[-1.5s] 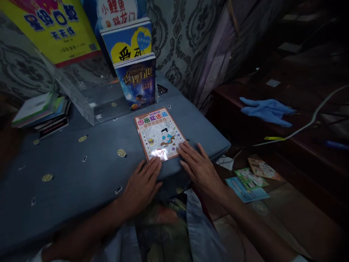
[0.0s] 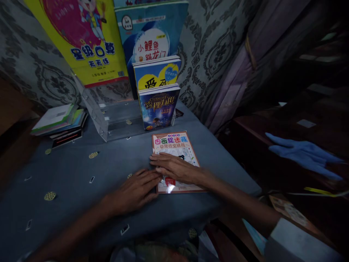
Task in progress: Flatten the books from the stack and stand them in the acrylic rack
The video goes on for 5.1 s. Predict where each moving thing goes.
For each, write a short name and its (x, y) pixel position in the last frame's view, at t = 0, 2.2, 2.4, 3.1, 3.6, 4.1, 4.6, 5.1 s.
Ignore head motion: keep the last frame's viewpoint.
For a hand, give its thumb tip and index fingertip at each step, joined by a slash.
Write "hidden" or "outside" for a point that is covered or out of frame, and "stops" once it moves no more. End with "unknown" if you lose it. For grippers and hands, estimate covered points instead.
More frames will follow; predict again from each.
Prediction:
orange-bordered children's puzzle book: (176, 162) (139, 162) (138, 159) (135, 151) (118, 136) (91, 54) (84, 57) (91, 66)
left hand: (157, 195)/(165, 180) (100, 131)/(127, 133) unknown
right hand: (155, 171)/(148, 165) (161, 137)/(148, 126) (158, 141)/(148, 134) (150, 143)/(146, 141) (130, 125)/(128, 124) (108, 50)/(106, 39) (102, 54)/(103, 49) (109, 64)/(104, 25)

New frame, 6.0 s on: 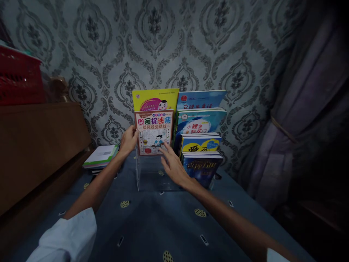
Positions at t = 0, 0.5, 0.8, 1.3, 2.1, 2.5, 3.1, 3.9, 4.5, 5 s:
thin white booklet: (100, 154) (100, 154) (100, 154) (100, 154) (100, 154) (101, 155) (101, 155) (99, 166) (106, 195) (107, 203)
left hand: (138, 130)/(138, 133) (137, 131)/(137, 136) (138, 130)/(138, 134) (137, 132)/(138, 135) (114, 164)/(108, 156) (110, 167)/(106, 157) (106, 166)/(106, 156) (102, 176)/(105, 176) (110, 183)/(109, 177) (109, 190)/(108, 181)
right hand: (162, 157)/(156, 147) (163, 182)/(156, 172) (162, 196)/(156, 186) (161, 212)/(156, 204) (161, 212)/(156, 205) (161, 213)/(156, 205) (161, 213)/(155, 205) stops

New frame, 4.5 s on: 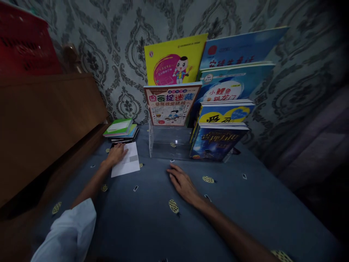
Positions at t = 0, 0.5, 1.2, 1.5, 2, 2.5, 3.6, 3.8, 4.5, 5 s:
thin white booklet: (125, 159) (126, 165) (149, 198) (178, 210) (209, 216) (204, 215) (229, 219) stops
left hand: (127, 150)/(126, 146) (127, 155)/(125, 149) (149, 179)/(147, 168) (165, 184)/(165, 171) (180, 193)/(185, 183) (179, 193)/(182, 185) (194, 195)/(197, 185) (195, 195)/(197, 186) (201, 197)/(200, 184) (209, 203)/(209, 186)
right hand: (170, 175)/(165, 171) (169, 175)/(164, 171) (166, 187)/(159, 181) (176, 195)/(169, 186) (193, 195)/(186, 183) (188, 196)/(179, 180) (197, 190)/(190, 176) (208, 191)/(200, 176) (227, 189)/(215, 177) (227, 189)/(215, 177)

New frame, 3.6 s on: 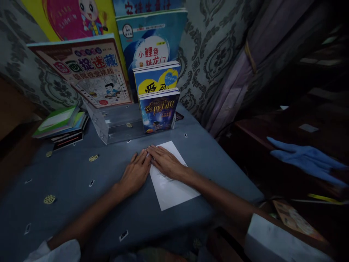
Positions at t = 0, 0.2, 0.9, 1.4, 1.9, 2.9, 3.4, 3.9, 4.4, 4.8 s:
left hand: (149, 165)/(152, 155) (150, 164)/(152, 156) (154, 164)/(154, 153) (160, 166)/(161, 153) (173, 174)/(175, 155) (195, 217)/(208, 195) (150, 166)/(151, 151) (152, 201)/(161, 178) (158, 238)/(171, 210) (158, 236)/(172, 210)
right hand: (151, 159)/(145, 150) (159, 157)/(153, 147) (173, 150)/(165, 143) (173, 150)/(165, 143) (170, 149)/(165, 142) (169, 151)/(165, 142) (171, 152)/(165, 143) (170, 152)/(164, 143) (170, 152)/(165, 144) (152, 171)/(145, 163)

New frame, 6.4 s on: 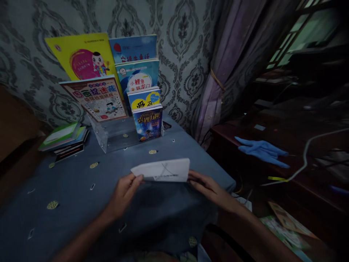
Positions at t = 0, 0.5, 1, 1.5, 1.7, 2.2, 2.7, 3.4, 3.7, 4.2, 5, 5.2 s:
thin white booklet: (162, 171) (155, 156) (158, 164) stops
left hand: (142, 175)/(148, 179) (139, 150)/(137, 145) (141, 160)/(143, 154) (142, 160)/(143, 153) (143, 160)/(143, 153) (144, 159)/(144, 152) (147, 158)/(148, 150) (155, 150)/(160, 145) (156, 149)/(162, 144) (156, 149)/(162, 144) (156, 149)/(164, 147) (157, 151)/(165, 149)
right hand: (188, 181)/(177, 173) (174, 163)/(173, 164) (171, 168)/(167, 160) (165, 161)/(158, 156) (163, 159)/(157, 155) (160, 158)/(154, 153) (160, 159)/(154, 154) (160, 158)/(154, 153) (160, 158)/(154, 154) (165, 152)/(158, 146) (165, 144)/(157, 140) (164, 145)/(157, 141)

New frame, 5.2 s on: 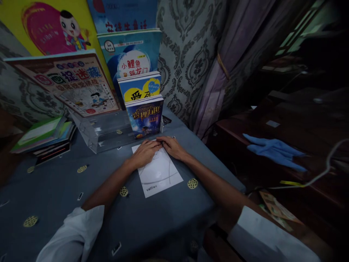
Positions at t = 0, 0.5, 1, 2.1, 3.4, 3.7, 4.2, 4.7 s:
thin white booklet: (156, 167) (156, 167) (156, 167) (156, 167) (156, 167) (156, 164) (167, 171) (164, 175)
left hand: (155, 150)/(164, 148) (160, 159)/(169, 156) (165, 170)/(176, 166) (171, 208)/(178, 185) (140, 219)/(147, 197) (140, 220)/(147, 196) (140, 218)/(147, 197) (149, 164)/(149, 153)

